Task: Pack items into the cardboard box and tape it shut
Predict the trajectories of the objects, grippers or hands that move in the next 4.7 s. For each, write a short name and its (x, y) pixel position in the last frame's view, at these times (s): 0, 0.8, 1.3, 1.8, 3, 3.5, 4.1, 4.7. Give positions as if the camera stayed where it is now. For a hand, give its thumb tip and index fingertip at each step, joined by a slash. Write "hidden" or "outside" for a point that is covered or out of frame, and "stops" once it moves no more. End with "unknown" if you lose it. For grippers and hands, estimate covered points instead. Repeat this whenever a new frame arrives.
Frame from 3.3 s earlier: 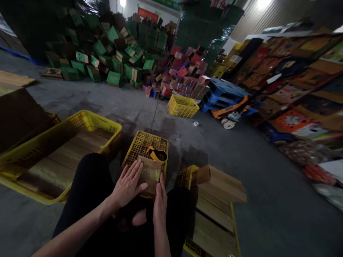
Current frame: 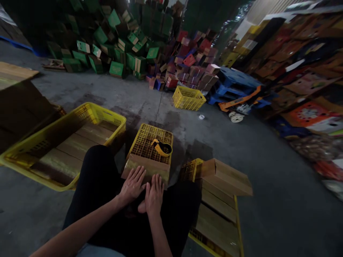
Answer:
left hand: (145, 183)/(147, 171) (132, 175)/(132, 161) (128, 178)/(132, 166) (134, 175)/(133, 161) (145, 175)/(146, 162) (136, 171)/(132, 156) (130, 169)/(134, 158) (138, 173)/(135, 159)
right hand: (148, 184)/(153, 174) (145, 178)/(151, 170) (126, 168)/(132, 161) (158, 176)/(165, 168) (157, 178)/(162, 169) (151, 174)/(156, 166) (128, 166)/(134, 157) (166, 180)/(167, 168)

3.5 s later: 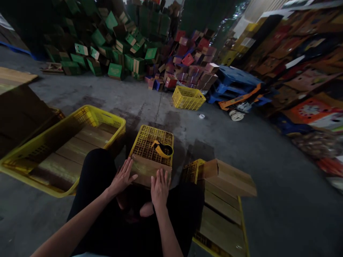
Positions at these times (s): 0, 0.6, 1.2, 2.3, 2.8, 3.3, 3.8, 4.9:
left hand: (136, 175)/(132, 160) (130, 173)/(134, 161) (139, 176)/(135, 162) (145, 188)/(146, 170) (134, 189)/(142, 176) (130, 182)/(133, 171) (124, 182)/(132, 172) (126, 183)/(133, 172)
right hand: (152, 177)/(157, 169) (129, 169)/(134, 160) (167, 183)/(169, 170) (153, 188)/(158, 181) (148, 187)/(151, 178) (144, 183)/(145, 176) (134, 177)/(133, 170) (137, 175)/(135, 171)

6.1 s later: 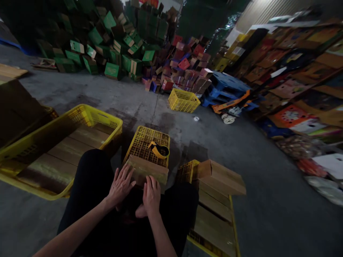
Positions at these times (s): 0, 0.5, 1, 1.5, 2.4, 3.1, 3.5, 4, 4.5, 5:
left hand: (134, 180)/(135, 169) (142, 182)/(146, 171) (138, 176)/(136, 163) (139, 176)/(137, 162) (139, 175)/(137, 162) (139, 176)/(137, 163) (139, 177)/(136, 163) (139, 177)/(136, 163) (139, 177)/(137, 163) (140, 178)/(143, 168)
right hand: (146, 183)/(146, 175) (156, 178)/(159, 171) (162, 183)/(167, 175) (169, 175)/(164, 175) unknown

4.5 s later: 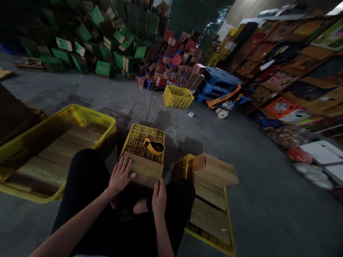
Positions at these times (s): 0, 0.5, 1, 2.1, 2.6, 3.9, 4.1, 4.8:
left hand: (133, 173)/(131, 160) (135, 174)/(137, 164) (138, 177)/(143, 167) (126, 177)/(124, 163) (124, 172)/(125, 163) (130, 175)/(128, 163) (142, 179)/(142, 167) (148, 182)/(153, 172)
right hand: (157, 184)/(161, 178) (143, 178)/(148, 168) (144, 177)/(147, 168) (142, 177)/(148, 167) (130, 174)/(135, 164) (157, 176)/(162, 168) (158, 177)/(162, 168) (162, 177)/(162, 172)

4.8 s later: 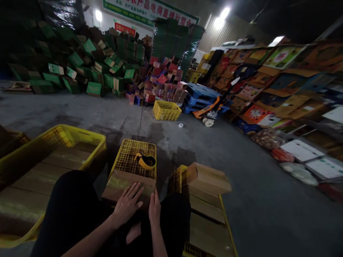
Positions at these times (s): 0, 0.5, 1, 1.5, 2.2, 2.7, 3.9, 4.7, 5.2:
left hand: (139, 200)/(144, 188) (119, 192)/(117, 178) (118, 189)/(112, 176) (118, 190)/(112, 176) (122, 191)/(124, 181) (118, 192)/(117, 179) (113, 193)/(113, 179) (105, 200)/(112, 184) (105, 202)/(112, 188)
right hand: (153, 193)/(154, 187) (155, 192)/(154, 187) (150, 191)/(152, 188) (145, 196)/(153, 186) (124, 195)/(129, 183) (144, 200)/(152, 189) (134, 195)/(143, 183) (117, 190)/(118, 180) (108, 191)/(109, 180)

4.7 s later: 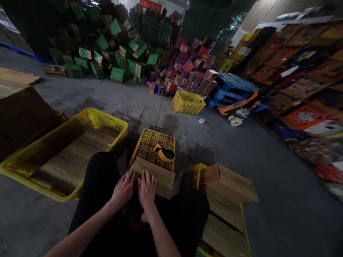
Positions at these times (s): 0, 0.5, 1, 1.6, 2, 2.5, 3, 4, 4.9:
taped brown cardboard box: (153, 178) (153, 177) (152, 179) (166, 182) (158, 176) stops
left hand: (129, 185)/(135, 172) (129, 186)/(135, 175) (135, 176)/(133, 167) (144, 175)/(144, 174) (140, 177)/(144, 167) (145, 178)/(151, 169) (149, 183)/(151, 165) (152, 183)/(157, 173) (159, 182)/(163, 177)
right hand: (140, 178)/(141, 170) (133, 178)/(133, 168) (168, 188)/(173, 184) (164, 189)/(174, 176) (146, 181)/(149, 167) (155, 184)/(152, 175) (156, 187)/(152, 176) (168, 178)/(166, 167) (158, 188)/(161, 176)

